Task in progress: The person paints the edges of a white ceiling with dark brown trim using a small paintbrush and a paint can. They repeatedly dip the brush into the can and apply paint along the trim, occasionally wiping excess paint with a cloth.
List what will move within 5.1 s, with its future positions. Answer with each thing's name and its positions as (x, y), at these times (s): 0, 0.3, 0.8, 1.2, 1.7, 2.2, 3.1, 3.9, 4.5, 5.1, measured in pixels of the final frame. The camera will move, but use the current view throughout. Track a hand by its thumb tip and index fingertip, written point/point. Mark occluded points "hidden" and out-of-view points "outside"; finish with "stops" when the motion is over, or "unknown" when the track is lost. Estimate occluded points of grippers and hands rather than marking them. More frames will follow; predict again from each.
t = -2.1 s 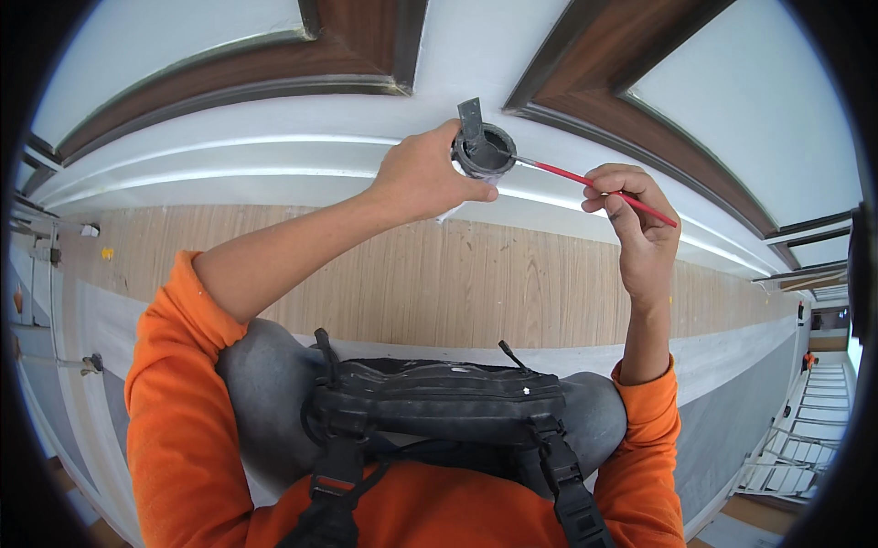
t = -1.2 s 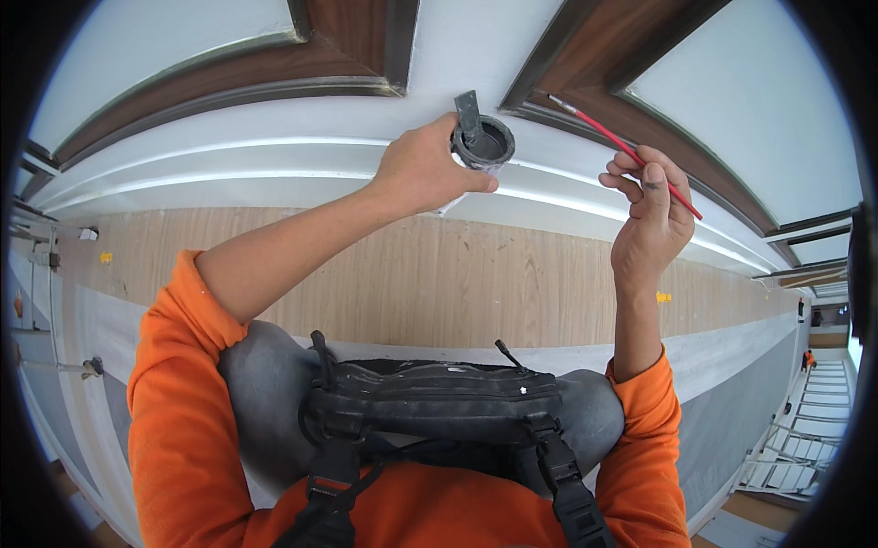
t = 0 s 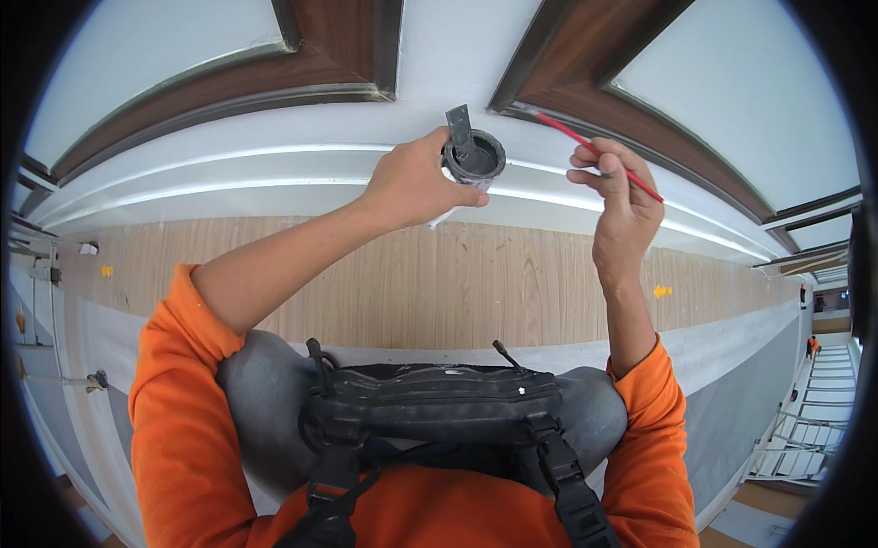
thin red paintbrush: (590, 147) (603, 155) (592, 152) (584, 160) (572, 158) (574, 160) (575, 162) (571, 156) (563, 164) (579, 168)
right hand: (610, 156)/(594, 144) (619, 162)/(606, 151) (602, 160)/(590, 150) (584, 166)/(578, 156) (573, 164)/(567, 153) (577, 168)/(570, 156) (574, 170)/(567, 160) (572, 169)/(567, 160) (567, 171)/(559, 163) (582, 172)/(580, 164)

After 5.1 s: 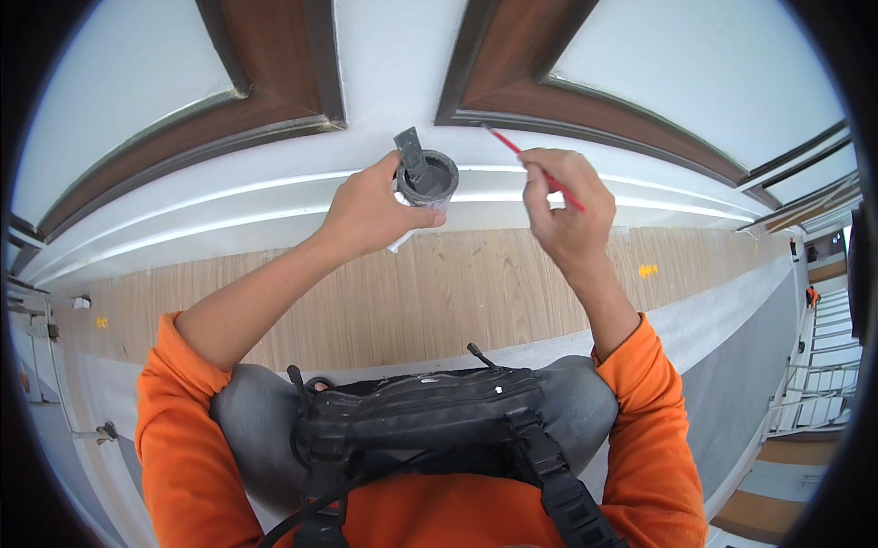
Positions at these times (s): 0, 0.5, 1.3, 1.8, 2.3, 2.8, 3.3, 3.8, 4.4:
thin red paintbrush: (532, 164) (596, 161) (529, 159) (520, 150) (545, 134) (547, 159) (521, 146) (560, 146) (546, 137)
left hand: (439, 220)/(415, 175) (438, 219)/(413, 174) (435, 223)/(412, 179) (437, 223)/(412, 180) (435, 227)/(412, 181) (433, 225)/(410, 180) (428, 225)/(408, 181) stops
right hand: (537, 168)/(532, 160) (590, 159)/(586, 152) (526, 167)/(521, 156) (521, 162)/(516, 151) (541, 156)/(539, 143) (543, 163)/(539, 148) (520, 157)/(516, 142) (554, 151)/(553, 137) (542, 143)/(538, 128)

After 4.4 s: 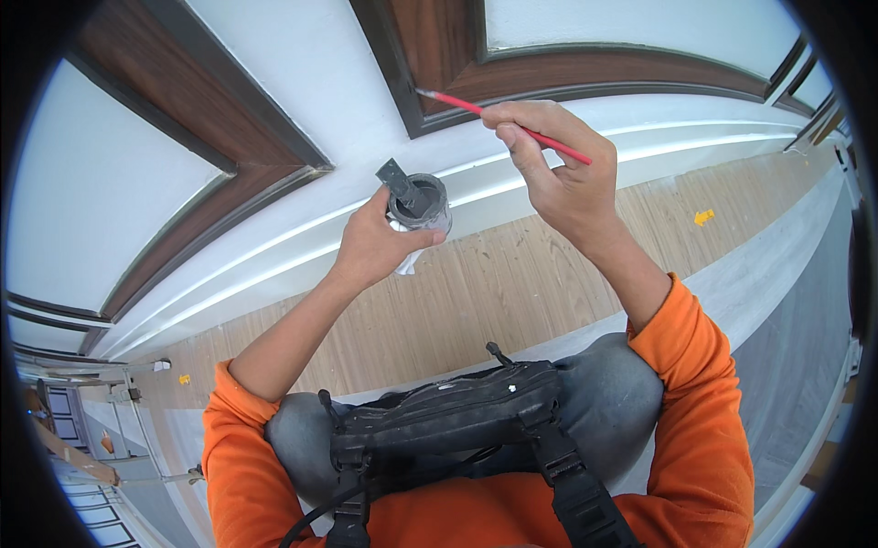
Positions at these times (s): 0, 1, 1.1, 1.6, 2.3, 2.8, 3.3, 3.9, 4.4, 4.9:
small paint can with metal stirrer: (420, 203) (417, 202) (416, 203) (419, 203) (419, 201) (418, 203) (420, 202) (416, 205) (437, 202) (399, 246)
thin red paintbrush: (505, 121) (500, 134) (500, 134) (493, 129) (527, 126) (499, 151) (493, 154) (521, 139) (545, 132) (516, 223)
white wiping cloth: (407, 263) (410, 263) (410, 264) (412, 263) (414, 262) (415, 262) (416, 263) (411, 263) (409, 260) (391, 302)
left hand: (438, 238)/(413, 200) (441, 238)/(416, 198) (441, 239)/(415, 199) (443, 239)/(417, 198) (446, 239)/(418, 197) (446, 237)/(421, 198) (449, 238)/(423, 196) (443, 239)/(416, 200) (436, 236)/(418, 197) (427, 285)/(417, 229)
right hand: (505, 128)/(491, 116) (494, 138)/(485, 129) (493, 137)/(482, 128) (484, 137)/(473, 121) (525, 126)/(514, 119) (497, 157)/(489, 150) (490, 159)/(480, 149) (513, 139)/(504, 129) (532, 127)/(533, 123) (486, 219)/(499, 230)

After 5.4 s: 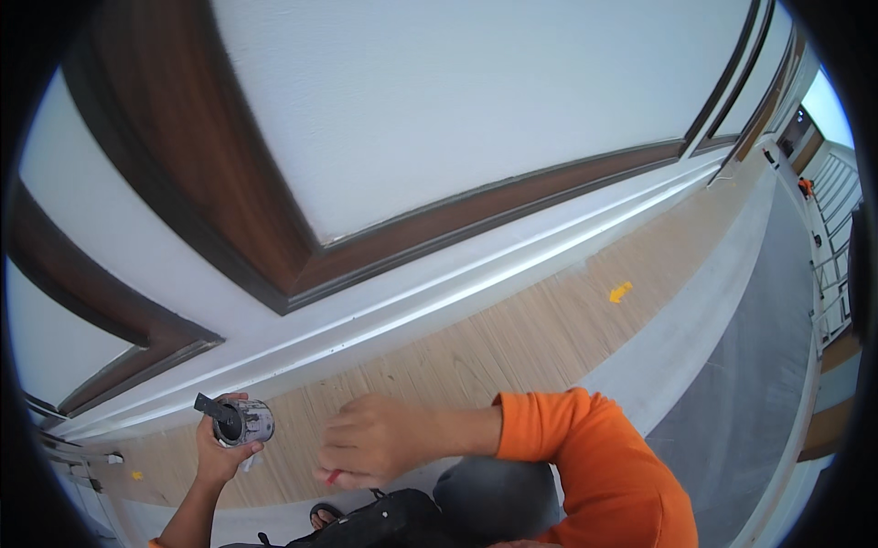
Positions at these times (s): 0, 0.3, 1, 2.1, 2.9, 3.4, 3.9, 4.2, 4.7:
small paint can with metal stirrer: (244, 422) (235, 429) (179, 431) (236, 443) (240, 449) stops
thin red paintbrush: (333, 475) (351, 459) (350, 368) (330, 406) (341, 386) (338, 384) (348, 375) (333, 356) (380, 409)
white wiping cloth: (250, 462) (258, 477) (223, 466) (273, 462) (157, 444) (96, 421) (85, 346) (130, 311) (220, 256)
left hand: (262, 449)/(236, 399) (265, 461)/(238, 420) (241, 455)/(227, 408) (269, 445)/(253, 440) (271, 446)/(257, 449) (90, 423)/(87, 424) (102, 339)/(92, 338) (164, 304)/(148, 305) (232, 294)/(229, 284)
right hand: (327, 472)/(346, 461) (337, 465)/(350, 454) (350, 357)/(367, 361) (327, 387)/(348, 401) (338, 358)/(360, 371) (335, 345)/(353, 372) (352, 332)/(368, 366) (363, 313)/(357, 344) (489, 423)/(421, 430)

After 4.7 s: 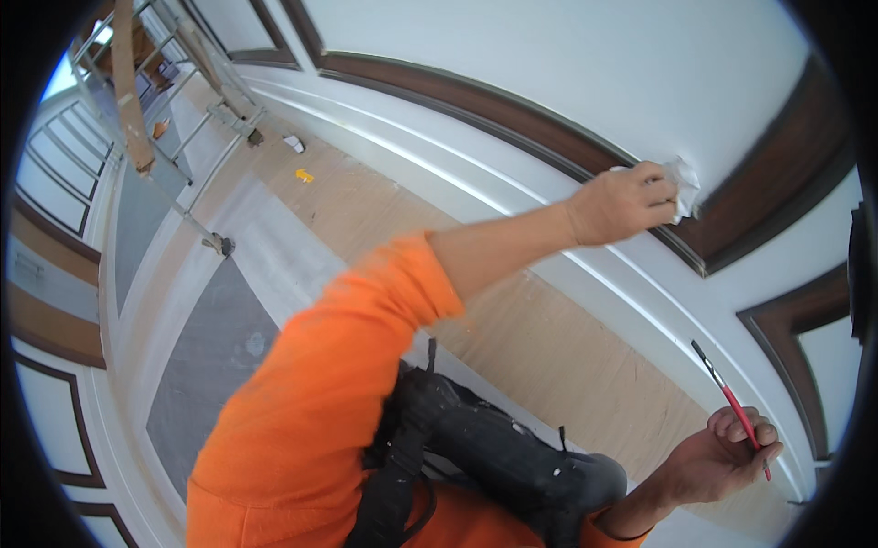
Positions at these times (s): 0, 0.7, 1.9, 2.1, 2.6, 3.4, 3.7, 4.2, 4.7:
thin red paintbrush: (734, 404) (706, 420) (711, 404) (717, 382) (716, 399) (716, 392) (720, 373) (724, 362) (695, 336)
white wiping cloth: (680, 188) (578, 139) (641, 227) (707, 284) (705, 268) (623, 274) (532, 133) (347, 90) (334, 53)
left hand: (652, 211)/(668, 209) (587, 156)/(590, 140) (627, 249)/(644, 250) (682, 294)/(695, 293) (689, 284)/(699, 284) (601, 271)/(616, 275) (502, 122)/(516, 118) (338, 82)/(334, 79) (343, 45)/(341, 40)
right hand: (776, 451)/(753, 432) (762, 461)/(735, 443) (755, 427)/(720, 415) (767, 400)/(731, 393) (757, 412)/(726, 403) (764, 415)/(742, 407) (769, 382)/(743, 380) (766, 361)/(743, 365) (736, 328)/(712, 341)

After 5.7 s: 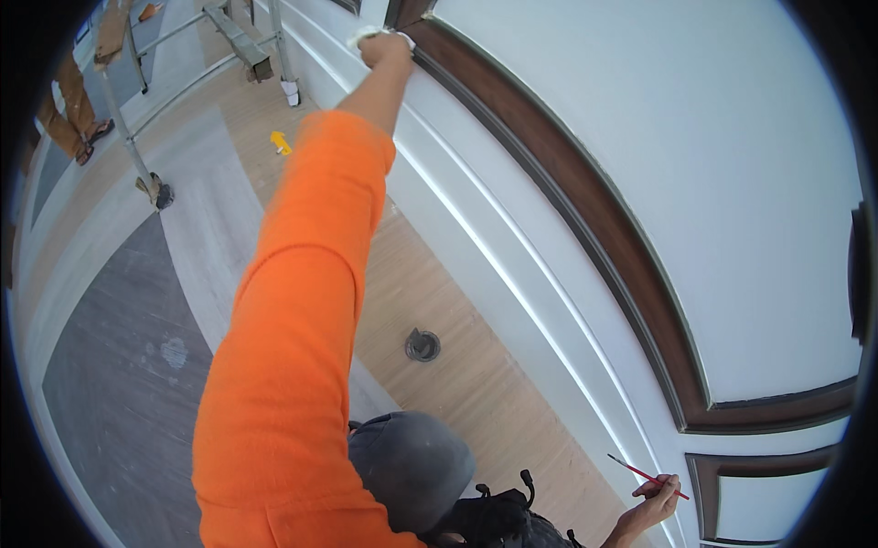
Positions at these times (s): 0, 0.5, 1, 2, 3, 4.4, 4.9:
small paint can with metal stirrer: (423, 347) (423, 347) (423, 347) (423, 347) (423, 347) (603, 462) (624, 449)
thin red paintbrush: (648, 475) (643, 456) (647, 475) (651, 491) (643, 480) (648, 483) (665, 479)
white wiping cloth: (381, 37) (383, 27) (385, 46) (387, 238) (389, 334) hidden hidden
left hand: (373, 34)/(368, 36) (399, 35)/(394, 26) (379, 51)/(376, 52) (377, 235)/(371, 215) (397, 357)/(399, 315) (554, 469)/(589, 439) (576, 457)/(600, 418)
right hand: (680, 475)/(659, 478) (677, 458)/(653, 464) (681, 475)/(656, 479) (687, 495)/(665, 495) (681, 481)/(658, 483) (642, 475)/(635, 475) (681, 480)/(669, 474)

